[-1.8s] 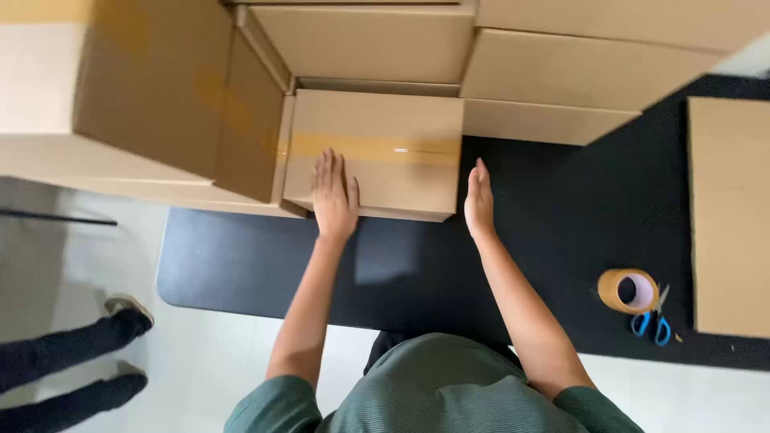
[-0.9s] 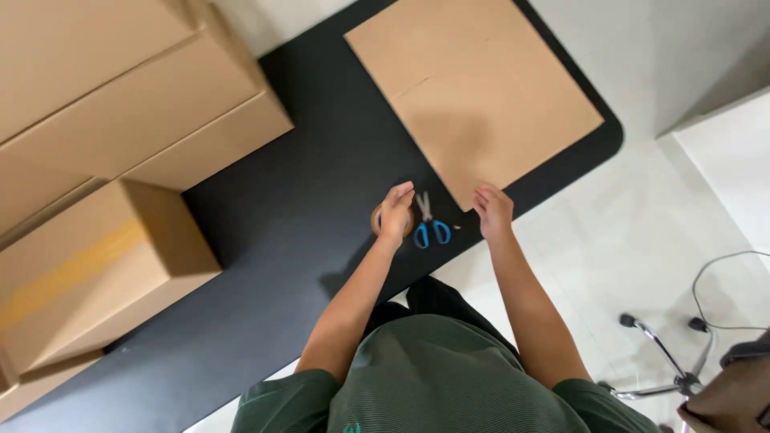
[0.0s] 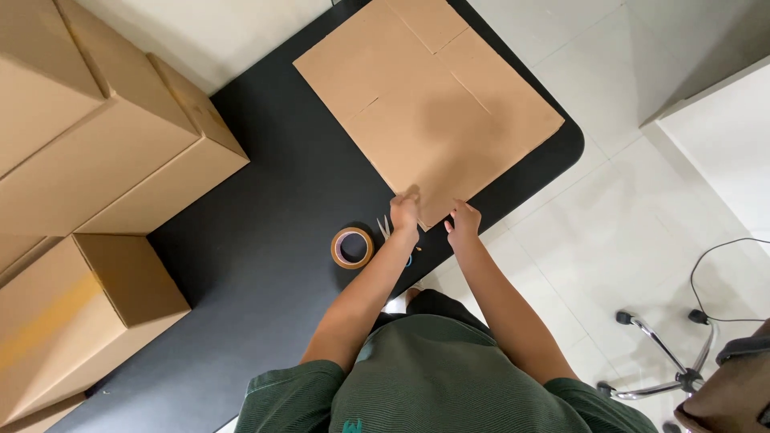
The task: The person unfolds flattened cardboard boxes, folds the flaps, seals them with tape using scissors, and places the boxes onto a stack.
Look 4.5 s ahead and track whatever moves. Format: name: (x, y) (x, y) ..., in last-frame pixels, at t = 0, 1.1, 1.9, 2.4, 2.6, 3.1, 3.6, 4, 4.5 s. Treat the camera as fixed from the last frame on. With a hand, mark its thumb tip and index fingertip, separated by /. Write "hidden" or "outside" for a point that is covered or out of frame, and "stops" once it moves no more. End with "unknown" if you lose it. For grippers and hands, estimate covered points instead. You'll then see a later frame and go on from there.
brown cardboard box: (427, 106) (442, 102) (455, 77) (280, 148) (239, 253) (295, 290) (269, 302) (286, 279) (278, 272)
left hand: (418, 193)/(404, 195) (396, 278)/(360, 239) (291, 257)/(250, 259) outside outside outside outside outside (42, 403)/outside
right hand: (454, 199)/(461, 204) (441, 195)/(446, 174) (456, 234)/(454, 201) (418, 234)/(409, 214) (383, 253)/(374, 240) (357, 268)/(354, 245) (294, 304)/(291, 271) (351, 291)/(346, 253) (291, 295)/(245, 289)

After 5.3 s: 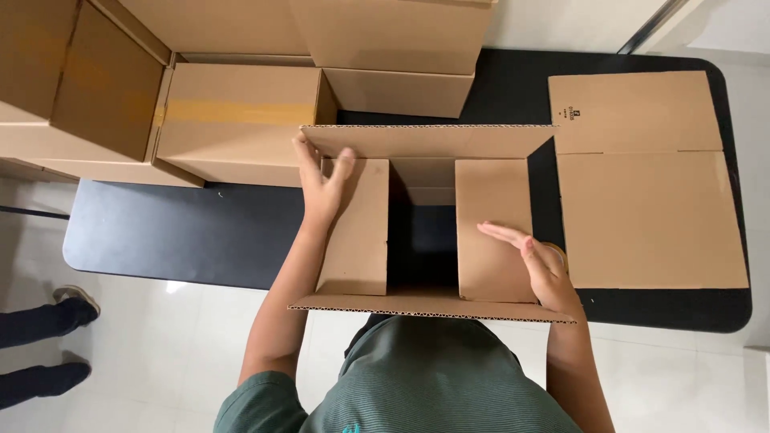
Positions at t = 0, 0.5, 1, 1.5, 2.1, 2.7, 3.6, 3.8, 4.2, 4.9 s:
roll of brown packing tape: (555, 256) (555, 256) (555, 256) (555, 256) (555, 256) (544, 262) (569, 213) (472, 212) (426, 206) (422, 207)
left hand: (354, 151)/(318, 131) (306, 157)/(342, 192) (329, 185)/(332, 225) (361, 226)/(367, 204) (430, 237)/(440, 204) (432, 237)/(438, 202) (430, 244)/(432, 200) (421, 235)/(413, 189) (397, 223)/(388, 195) (402, 216)/(405, 214)
right hand: (529, 238)/(483, 227) (581, 240)/(552, 225) (514, 298)/(517, 273) (501, 244)/(529, 223) (532, 219)/(519, 204) (520, 273)/(535, 253) (544, 261)/(569, 229) (470, 251)/(477, 225) (410, 241)/(418, 221) (403, 236)/(406, 227)

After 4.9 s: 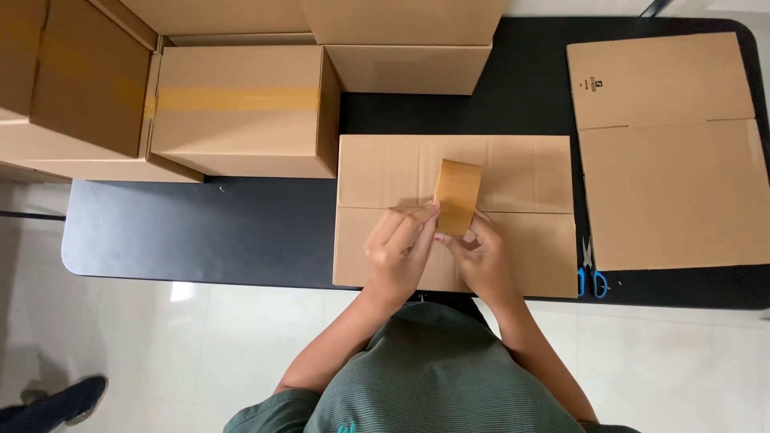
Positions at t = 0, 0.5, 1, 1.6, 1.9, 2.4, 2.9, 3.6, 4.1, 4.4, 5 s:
roll of brown packing tape: (457, 197) (454, 212) (448, 211) (448, 209) (448, 209) (447, 207) (451, 202) (447, 199) stops
left hand: (437, 209)/(443, 207) (435, 208)/(435, 205) (426, 205)/(425, 203) (428, 208)/(424, 211) (433, 210)/(428, 205) (415, 209)/(414, 211) (422, 208)/(421, 207) (427, 209)/(429, 210) (428, 205)/(430, 205) stops

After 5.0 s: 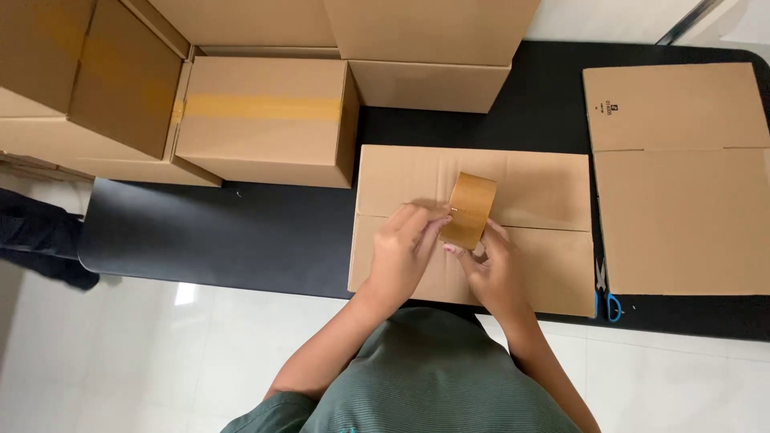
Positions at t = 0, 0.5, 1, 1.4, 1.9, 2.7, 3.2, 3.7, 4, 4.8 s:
left hand: (450, 217)/(451, 216) (445, 219)/(449, 220) (445, 220)/(447, 219) (444, 222)/(444, 221) (445, 220)/(447, 219) (443, 221)/(438, 223) (457, 215)/(447, 220) (464, 210)/(464, 206) (459, 230)/(457, 234) (287, 200)/(288, 202)
right hand: (448, 247)/(459, 229) (446, 247)/(457, 230) (448, 248)/(456, 232) (447, 250)/(455, 233) (447, 251)/(458, 233) (446, 249)/(458, 232) (441, 243)/(457, 227) (437, 242)/(451, 211) (449, 232)/(457, 227) (483, 223)/(498, 191)

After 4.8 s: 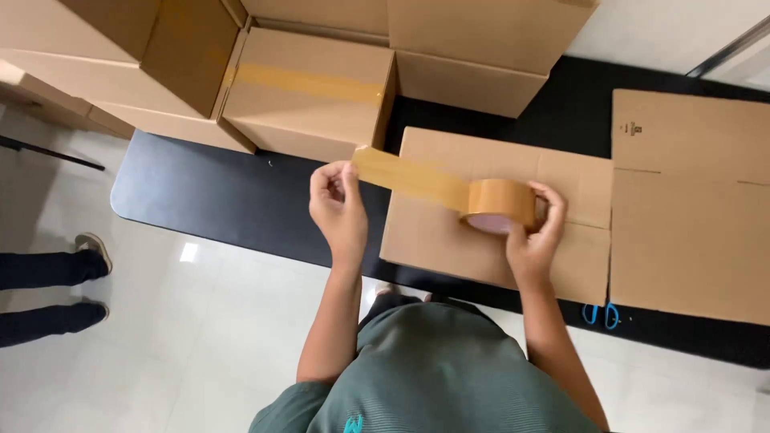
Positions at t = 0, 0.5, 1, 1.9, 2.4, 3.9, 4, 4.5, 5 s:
roll of brown packing tape: (500, 206) (493, 199) (491, 197) (497, 202) (500, 203) (634, 249) (635, 250) (628, 251) (637, 256)
blue-handled scissors: (602, 314) (602, 314) (602, 314) (602, 314) (602, 314) (602, 314) (602, 314) (602, 314) (613, 302)
left hand: (350, 166)/(350, 167) (355, 179)/(350, 183) (364, 183)/(360, 189) (378, 200)/(393, 183) (436, 252)/(445, 147) (458, 235)/(420, 183) (492, 248)/(451, 192) (638, 310)/(617, 224) (669, 269)/(661, 221)
right hand: (519, 211)/(539, 183) (522, 209)/(515, 176) (524, 202)/(514, 174) (525, 218)/(517, 177) (526, 216)/(517, 179) (640, 251)/(644, 229) (640, 252)/(645, 228) (625, 256)/(640, 230) (604, 307)/(613, 306)

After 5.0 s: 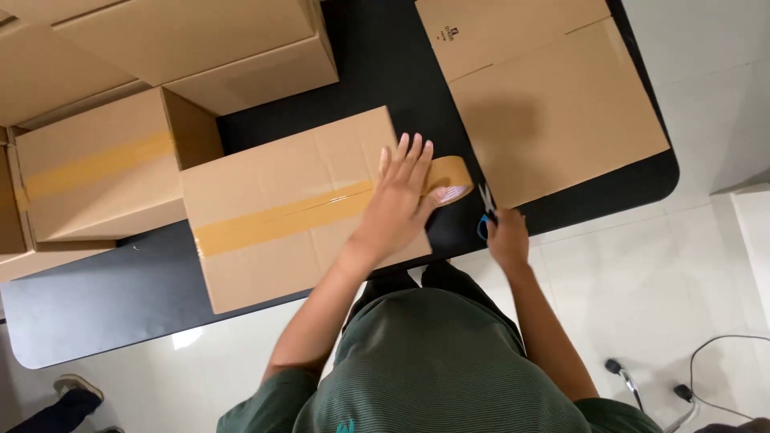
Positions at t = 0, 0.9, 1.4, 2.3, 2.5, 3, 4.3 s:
roll of brown packing tape: (448, 180) (448, 180) (468, 170) (507, 162) (510, 163) (510, 161) (510, 144)
blue-handled scissors: (488, 214) (479, 197) (507, 175) (484, 253) (473, 229) (477, 215) (483, 226)
left hand: (450, 193)/(431, 146) (423, 156)/(413, 121) (419, 161)/(396, 120) (499, 158)/(498, 153) (505, 162)/(503, 157) (509, 164)/(506, 157) (522, 161)/(517, 148)
right hand: (489, 220)/(497, 214) (445, 208)/(473, 187) (477, 170)/(502, 172) (479, 256)/(467, 266) (461, 229)/(462, 240) (463, 219)/(473, 237) (474, 233)/(488, 238)

